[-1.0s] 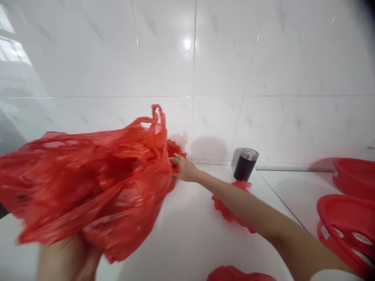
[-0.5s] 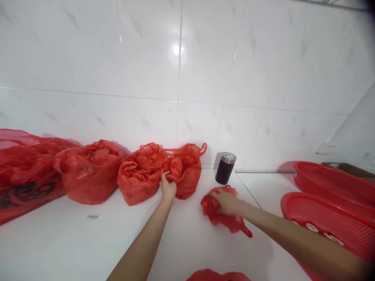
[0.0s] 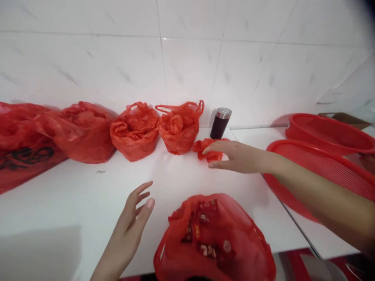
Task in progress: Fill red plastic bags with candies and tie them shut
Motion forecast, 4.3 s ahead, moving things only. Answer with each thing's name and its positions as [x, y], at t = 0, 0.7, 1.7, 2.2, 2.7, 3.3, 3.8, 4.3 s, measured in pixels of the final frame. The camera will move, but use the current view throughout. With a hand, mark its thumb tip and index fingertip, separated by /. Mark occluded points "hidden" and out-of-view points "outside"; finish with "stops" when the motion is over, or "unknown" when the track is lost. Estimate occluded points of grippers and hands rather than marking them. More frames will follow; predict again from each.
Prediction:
small red plastic bag of candies: [211, 240] [223, 279] outside outside [191, 210] [182, 200] [184, 195] [185, 186]
left hand: [150, 198]/[150, 184] [122, 186]/[127, 197] [241, 178]/[228, 170] [203, 159]/[197, 178] [179, 172]/[189, 169] [142, 198]/[152, 191] [172, 182]/[177, 180] [165, 170]/[164, 172]
right hand: [211, 165]/[204, 154] [306, 172]/[303, 156] [196, 144]/[194, 108] [207, 177]/[207, 159] [191, 154]/[181, 153] [217, 175]/[213, 179] [192, 177]/[187, 177] [200, 166]/[198, 168]

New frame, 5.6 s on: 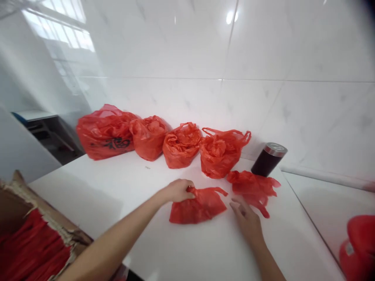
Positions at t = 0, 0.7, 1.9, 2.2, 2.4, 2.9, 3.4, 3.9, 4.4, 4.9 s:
small red plastic bag of candies: [198, 206] [104, 183] [132, 178] stops
small red plastic bag: [251, 190] [251, 190] [199, 190] [200, 195] [205, 199] [210, 203] [221, 228] [217, 252] [204, 224] [205, 222]
small red plastic bag: [262, 184] [262, 184] [247, 204] [284, 197] [260, 199] [241, 183] stops
left hand: [193, 196]/[194, 194] [126, 167]/[120, 159] [206, 184]/[204, 186] [207, 192]/[203, 192] [210, 197]/[209, 196] [207, 203]/[203, 202] [203, 209]/[205, 209] [207, 200]/[205, 219] [198, 197]/[199, 202] [182, 192]/[181, 200]
right hand: [233, 203]/[233, 201] [240, 211]/[238, 213] [256, 213]/[254, 205] [290, 200]/[289, 195] [279, 193]/[297, 184] [271, 216]/[270, 223] [300, 241]/[292, 236] [264, 242]/[256, 239] [225, 233]/[221, 229] [246, 226]/[246, 232]

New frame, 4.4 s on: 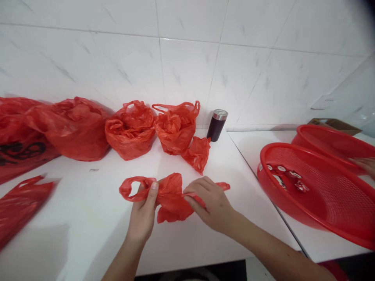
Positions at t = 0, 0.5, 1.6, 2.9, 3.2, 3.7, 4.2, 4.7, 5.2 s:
small red plastic bag: [173, 200] [174, 198] [186, 170] [223, 242] [225, 239] [208, 222] [212, 217] [203, 211] [205, 214]
handful of red and gold wrapped candies: [279, 178] [279, 178] [279, 178] [246, 166] [246, 164] [248, 161] [220, 185] [206, 208] [206, 208]
handful of red and white wrapped candies: [301, 187] [301, 187] [301, 187] [301, 187] [301, 187] [301, 187] [301, 187] [301, 187] [244, 160]
left hand: [156, 182]/[161, 185] [141, 183]/[144, 190] [145, 196]/[154, 192] [176, 216]/[182, 212] [176, 210]/[183, 206] [170, 207]/[175, 196] [184, 208]/[182, 183] [178, 208]/[172, 182] [174, 208]/[162, 184]
right hand: [188, 200]/[184, 199] [202, 186]/[203, 191] [238, 181]/[224, 165] [241, 171]/[242, 155] [244, 171]/[240, 153] [242, 161]/[243, 155] [209, 207]/[201, 182] [243, 167]/[239, 159] [244, 162]/[241, 156]

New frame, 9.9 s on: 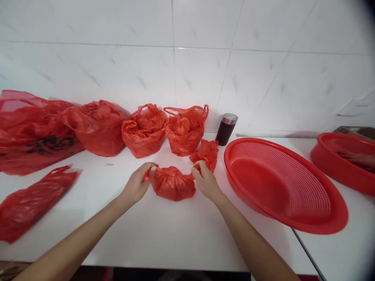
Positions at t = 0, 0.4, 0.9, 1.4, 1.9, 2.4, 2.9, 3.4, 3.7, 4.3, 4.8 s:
small red plastic bag: [173, 184] [175, 190] [173, 176] [176, 177] [177, 178] [177, 177] [172, 180] [168, 184] [110, 188] [113, 181] [113, 181]
red plastic colander basket: [347, 162] [347, 162] [347, 162] [347, 162] [347, 162] [347, 162] [347, 162] [347, 162] [347, 162] [347, 162] [349, 153]
left hand: [155, 168]/[157, 172] [165, 170]/[166, 174] [161, 164]/[164, 171] [164, 166]/[160, 178] [166, 169]/[163, 175] [160, 169]/[156, 177] [147, 164]/[141, 161] [156, 174]/[155, 180] [97, 174]/[94, 180] [151, 161]/[149, 155] [204, 200]/[204, 196]
right hand: [194, 171]/[194, 172] [188, 186]/[188, 184] [200, 172]/[199, 172] [192, 181]/[195, 186] [196, 186]/[186, 178] [194, 181]/[191, 181] [193, 181]/[192, 183] [200, 176]/[198, 172] [198, 177]/[196, 176] [203, 181]/[200, 180] unknown

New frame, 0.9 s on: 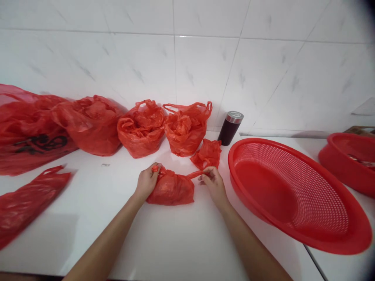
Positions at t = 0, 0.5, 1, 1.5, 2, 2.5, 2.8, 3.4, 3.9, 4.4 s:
small red plastic bag: [171, 188] [175, 187] [176, 185] [176, 186] [170, 192] [164, 201] [99, 198] [87, 207] stops
red plastic colander basket: [352, 162] [352, 162] [352, 162] [352, 162] [352, 162] [352, 162] [352, 162] [352, 162] [363, 156] [370, 152]
handful of red wrapped candies: hidden hidden hidden hidden hidden hidden hidden hidden [374, 150] outside
left hand: [160, 166]/[162, 173] [162, 168]/[159, 181] [164, 171]/[161, 176] [158, 170]/[155, 179] [144, 167]/[138, 163] [153, 179]/[152, 185] [87, 179]/[86, 184] [148, 164]/[146, 158] [206, 208]/[206, 203] [238, 200]/[226, 190]
right hand: [201, 176]/[200, 175] [192, 186]/[196, 190] [196, 190]/[187, 181] [194, 185]/[191, 185] [194, 185]/[193, 187] [201, 181]/[199, 175] [200, 182]/[197, 179] [205, 187]/[202, 186] unknown

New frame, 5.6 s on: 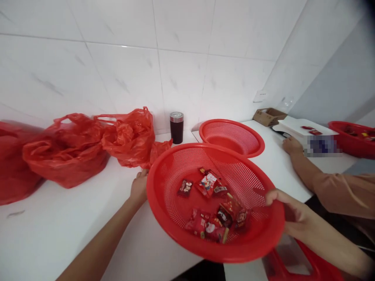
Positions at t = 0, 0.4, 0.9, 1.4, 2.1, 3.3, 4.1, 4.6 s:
small red plastic bag: [158, 153] [148, 187] [146, 210] [117, 252] [137, 229] [151, 225] hidden hidden
red plastic colander basket: [214, 201] [224, 170] [214, 167] stops
handful of red wrapped candies: [210, 184] [222, 166] [213, 165] [213, 165] [218, 161] [168, 197] [166, 225] [166, 225]
left hand: [160, 180]/[159, 176] [146, 214]/[146, 216] [139, 237]/[140, 239] [91, 224]/[102, 216] [90, 254]/[83, 225] [113, 224]/[125, 218] unknown
right hand: [266, 222]/[268, 210] [255, 199]/[255, 190] [172, 252]/[173, 217] [135, 244]/[130, 243] [205, 158]/[213, 144] [152, 196]/[148, 189] unknown

